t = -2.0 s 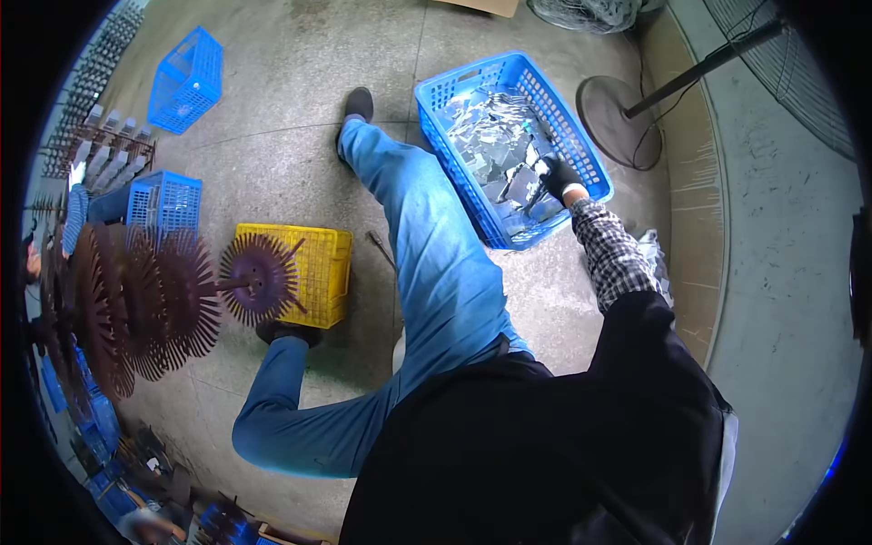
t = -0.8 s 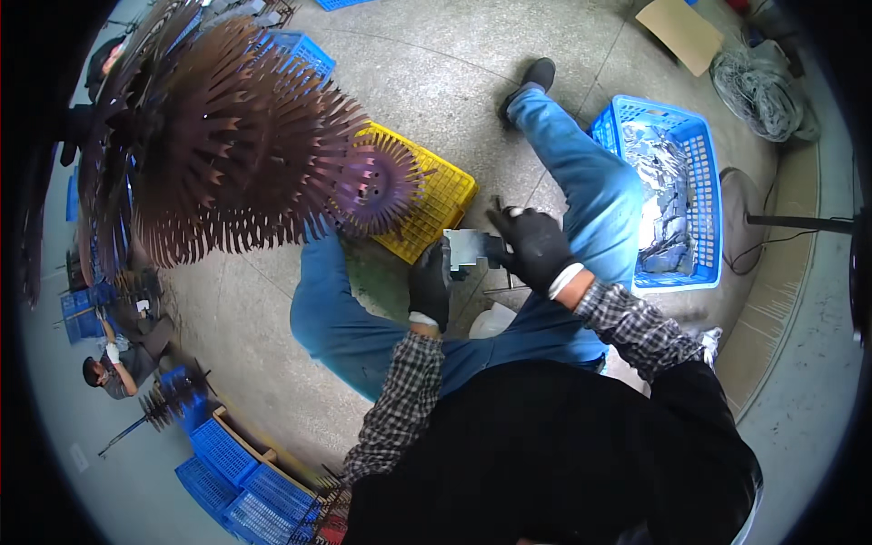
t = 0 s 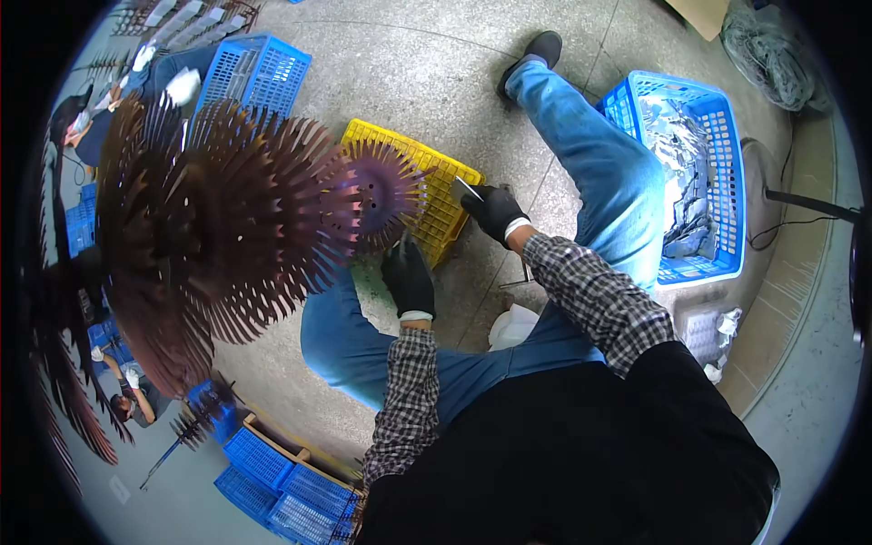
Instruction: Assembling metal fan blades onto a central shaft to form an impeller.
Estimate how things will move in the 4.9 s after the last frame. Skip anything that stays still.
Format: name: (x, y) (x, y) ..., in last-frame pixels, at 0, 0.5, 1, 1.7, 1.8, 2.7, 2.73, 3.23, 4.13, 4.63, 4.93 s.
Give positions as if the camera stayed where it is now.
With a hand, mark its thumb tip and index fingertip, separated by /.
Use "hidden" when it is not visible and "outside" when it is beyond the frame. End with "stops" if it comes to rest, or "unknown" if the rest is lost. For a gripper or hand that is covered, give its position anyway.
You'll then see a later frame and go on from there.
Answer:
rack of spiked metal discs on a shaft: (198, 225) (226, 231) (227, 232) (197, 237) (197, 233) (204, 232) (202, 229) (190, 231) (203, 228) (212, 225) (213, 225)
thin notched metal plate: (469, 189) (446, 192) (442, 193) (441, 191) (443, 193) (432, 193) stops
left hand: (420, 245)/(414, 234) (410, 229)/(398, 212) (411, 221)/(400, 199) (414, 215)/(408, 191) (414, 216)/(409, 194) (415, 214)/(411, 188) (415, 213)/(411, 188) (414, 216)/(405, 191) (408, 219)/(395, 192) (415, 221)/(405, 190) (423, 223)/(419, 194)
right hand: (470, 205)/(472, 203) (450, 202)/(453, 201) (446, 203)/(448, 203) (445, 202)/(444, 193) (445, 201)/(442, 191) (439, 204)/(438, 193) (439, 204)/(438, 193) (448, 210)/(446, 195) (662, 226)/(669, 215) (649, 223)/(667, 198) (655, 221)/(667, 200)

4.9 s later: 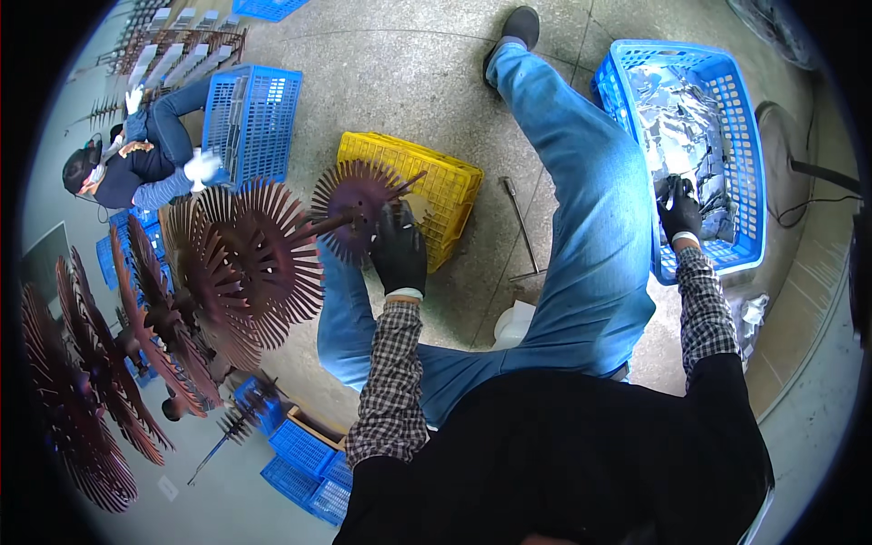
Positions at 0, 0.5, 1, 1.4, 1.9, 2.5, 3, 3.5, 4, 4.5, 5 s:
rack of spiked metal discs on a shaft: (215, 272) (219, 267) (211, 263) (208, 251) (208, 274) (210, 291) (212, 289) (212, 287) (212, 250) (254, 195) (282, 161)
thin notched metal plate: (416, 207) (416, 207) (417, 206) (419, 201) (421, 190) (422, 195) (424, 192) (421, 198) (429, 189) stops
left hand: (413, 231)/(405, 204) (407, 231)/(388, 207) (413, 230)/(388, 206) (412, 226)/(387, 206) (412, 211)/(380, 202) (401, 193)/(382, 204) (410, 202)/(385, 204) (415, 224)/(387, 203) (412, 222)/(396, 196) (416, 211)/(409, 188) (426, 205)/(419, 187)
right hand: (668, 202)/(680, 177) (706, 181)/(715, 166) (424, 221)/(432, 195) (423, 204)/(430, 196) (424, 201)/(429, 195) (424, 202)/(427, 200) (426, 202)/(428, 198) (425, 204)/(427, 197) (431, 196)/(436, 191) (433, 193)/(437, 186) (435, 192)/(438, 184)

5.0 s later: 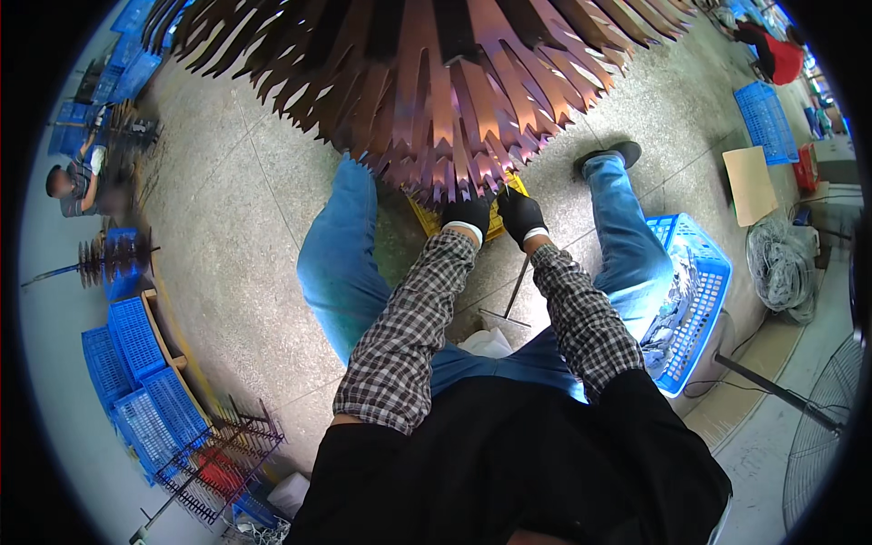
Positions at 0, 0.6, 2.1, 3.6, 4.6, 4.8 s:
rack of spiked metal discs on a shaft: (422, 61) (346, 56) (282, 99) (277, 109) (257, 113) (252, 102)
thin notched metal plate: (507, 192) (495, 188) hidden (492, 204) stops
left hand: (488, 202)/(492, 185) (475, 197)/(482, 177) (487, 199)/(480, 164) (469, 198)/(471, 172) stops
right hand: (503, 199)/(506, 196) (496, 198)/(498, 195) (492, 183)/(491, 183) (483, 185)/(481, 182) (482, 166)/(478, 166) (504, 164)/(496, 160)

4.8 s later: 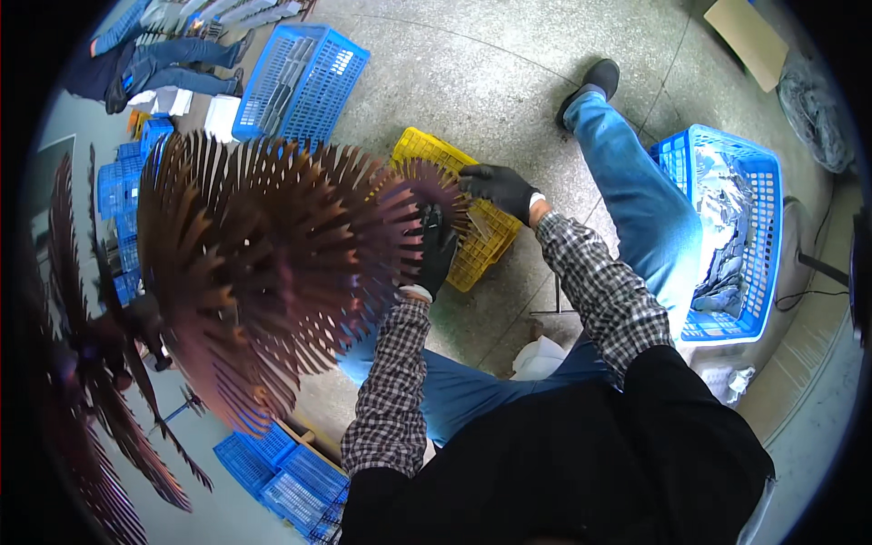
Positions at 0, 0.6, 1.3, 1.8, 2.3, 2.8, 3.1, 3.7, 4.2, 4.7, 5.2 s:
rack of spiked metal discs on a shaft: (232, 279) (238, 248) (231, 260) (245, 261) (235, 247) (239, 258) (236, 255) (231, 247) (229, 261) (229, 251) (250, 244)
left hand: (452, 234)/(440, 211) (388, 242)/(367, 237) (403, 205)/(391, 230) (406, 240)/(403, 271) (370, 232)/(384, 262) (367, 210)/(339, 243) (345, 225)/(344, 250) (381, 229)/(405, 252) (374, 191)/(413, 208) (398, 189)/(396, 201) (416, 224)/(428, 210)
right hand: (469, 187)/(464, 183) (458, 196)/(465, 183) (450, 196)/(457, 181) (460, 226)/(459, 219) (457, 229)/(460, 216) (469, 216)/(467, 206) (472, 213)/(474, 197) (468, 199)/(469, 186) (480, 205)/(477, 202) (477, 218)/(479, 212) (481, 225)/(478, 212)

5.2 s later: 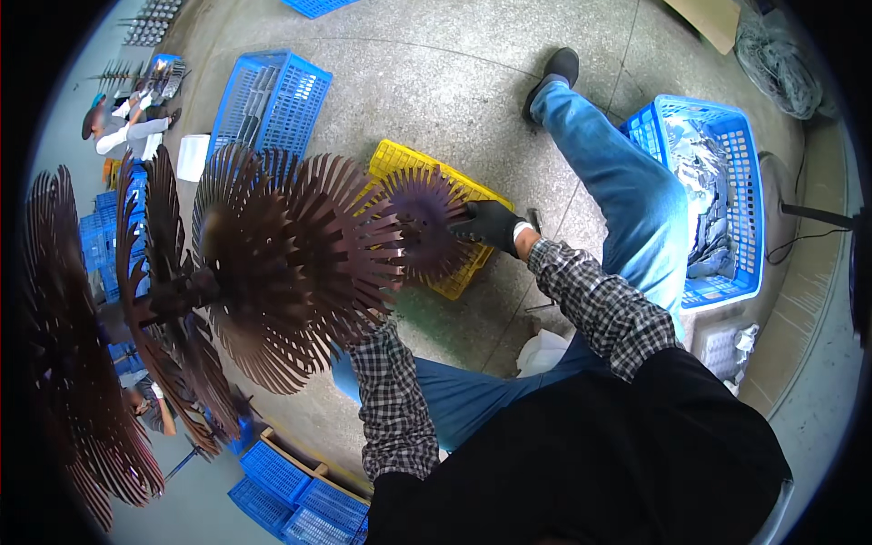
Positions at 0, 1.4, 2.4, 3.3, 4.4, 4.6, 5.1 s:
rack of spiked metal discs on a shaft: (232, 279) (231, 282) (252, 282) (212, 251) (248, 258) (254, 225) (237, 244)
left hand: (395, 237)/(405, 220) (322, 285)/(345, 240) (326, 239)/(369, 226) (352, 197)/(368, 196) (317, 262)/(318, 272) (332, 253)/(319, 250) (389, 295)/(370, 273)
right hand: (460, 228)/(455, 215) (459, 202)/(463, 187) (404, 158)/(405, 146) (503, 223)/(500, 216) (558, 174)/(541, 178) (725, 199)/(722, 189) (704, 247)/(701, 230)

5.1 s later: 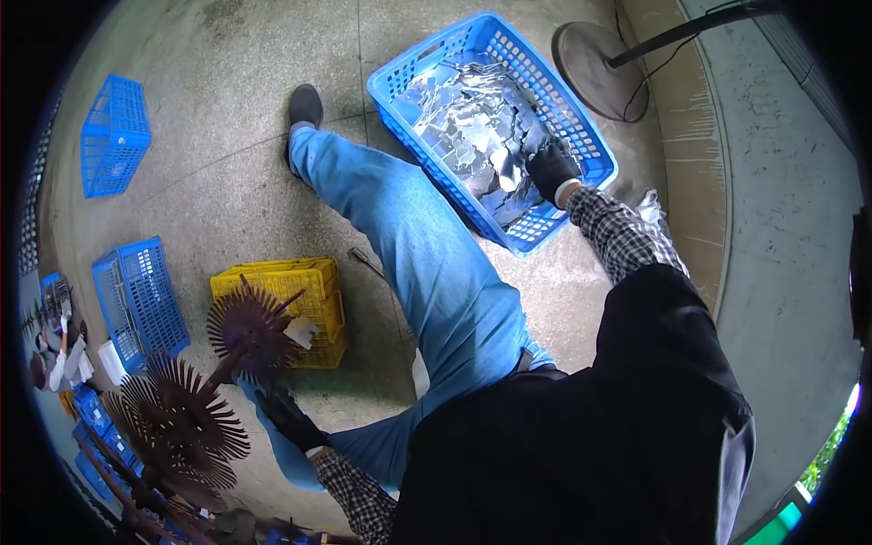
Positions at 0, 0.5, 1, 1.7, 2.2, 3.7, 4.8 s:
thin notched metal plate: hidden hidden (524, 154) (353, 290) (324, 313) (322, 305) (303, 308)
thin notched metal plate: hidden hidden hidden (360, 330) (347, 361) (351, 384) (316, 388)
left hand: (285, 399)/(263, 391) (297, 392)/(283, 381) (307, 378)/(299, 362) (343, 328)/(337, 308) (335, 359)/(335, 345) (345, 390)/(346, 374) (307, 391)/(302, 380)
right hand: (537, 166)/(524, 152) (538, 156)/(539, 153) (542, 147)/(542, 154) (367, 268)/(360, 267) (320, 277)/(328, 285) (331, 303)/(333, 307) (308, 306)/(313, 306)

